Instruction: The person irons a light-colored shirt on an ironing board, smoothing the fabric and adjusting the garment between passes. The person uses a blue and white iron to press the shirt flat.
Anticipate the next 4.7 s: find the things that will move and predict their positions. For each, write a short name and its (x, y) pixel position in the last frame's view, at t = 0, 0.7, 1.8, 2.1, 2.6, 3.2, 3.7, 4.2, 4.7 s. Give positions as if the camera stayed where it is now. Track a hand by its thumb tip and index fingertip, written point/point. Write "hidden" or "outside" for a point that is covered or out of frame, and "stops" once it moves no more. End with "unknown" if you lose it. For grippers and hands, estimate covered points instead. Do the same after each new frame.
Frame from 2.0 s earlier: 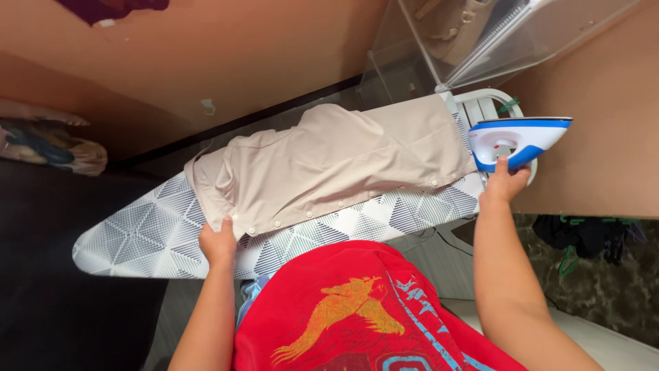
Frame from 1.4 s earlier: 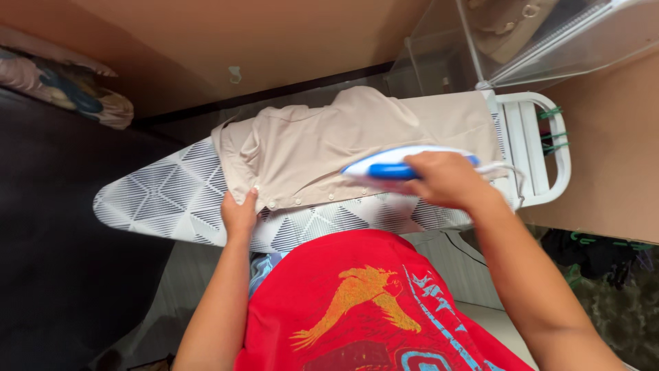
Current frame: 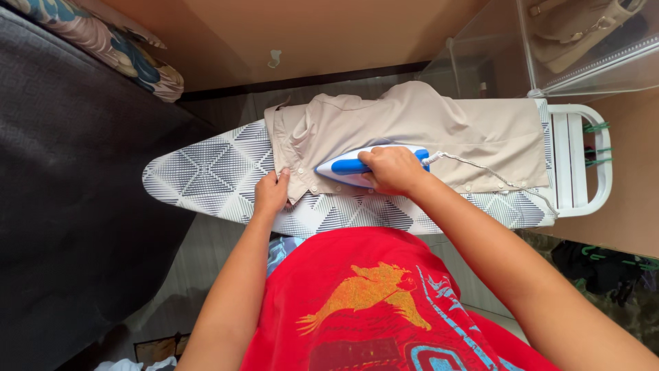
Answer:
blue and white iron: (373, 167) (373, 164) (384, 155) (383, 161) (409, 157) (391, 161) (426, 163) (394, 161) (410, 157)
left hand: (287, 172)/(284, 184) (288, 171)/(285, 186) (287, 171)/(284, 184) (285, 171)/(283, 186) (279, 171)/(275, 181) (288, 168)/(273, 171) (296, 177)/(285, 170) stops
right hand: (366, 177)/(368, 163) (371, 180)/(369, 164) (377, 165)/(377, 149) (379, 175)/(376, 160) (398, 165)/(399, 147) (385, 168)/(385, 158) (420, 173)/(419, 161) (383, 170)/(386, 161) (404, 169)/(402, 159)

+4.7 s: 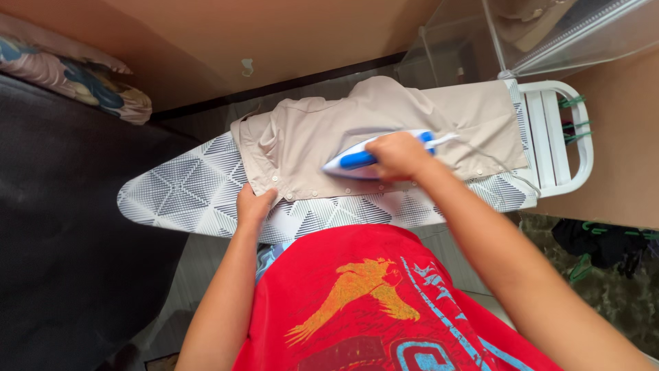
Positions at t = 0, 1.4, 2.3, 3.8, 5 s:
blue and white iron: (379, 156) (576, 149) (590, 155) stops
beige button-up shirt: (373, 126) (450, 145) (443, 140) (323, 159) (279, 275)
left hand: (274, 189)/(267, 183) (423, 162)/(409, 168) (412, 148)/(400, 151) (171, 215)/(180, 226) (196, 358)/(188, 339)
right hand: (379, 168)/(376, 158) (552, 167)/(573, 160) (394, 162)/(400, 133) (265, 142)/(258, 150) (357, 225)/(343, 222)

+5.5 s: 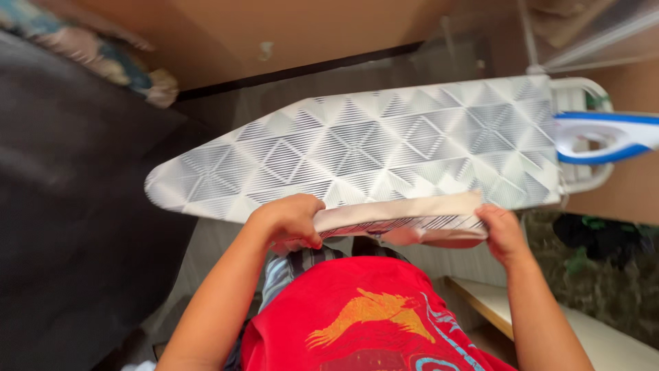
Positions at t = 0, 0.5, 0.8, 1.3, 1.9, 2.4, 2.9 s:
beige button-up shirt: (396, 224) (391, 185) (386, 183) (396, 191) (386, 182) (407, 175) (404, 176)
left hand: (316, 245)/(321, 228) (322, 157)/(320, 131) (316, 161)/(306, 137) (316, 161)/(312, 156) (314, 142)/(298, 142) (389, 139)/(384, 117) (405, 151)/(399, 143)
right hand: (480, 210)/(474, 211) (475, 148)/(479, 149) (457, 160)/(464, 142) (486, 165)/(487, 161) (459, 139)/(467, 133) (543, 156)/(564, 164) (579, 156)/(597, 162)

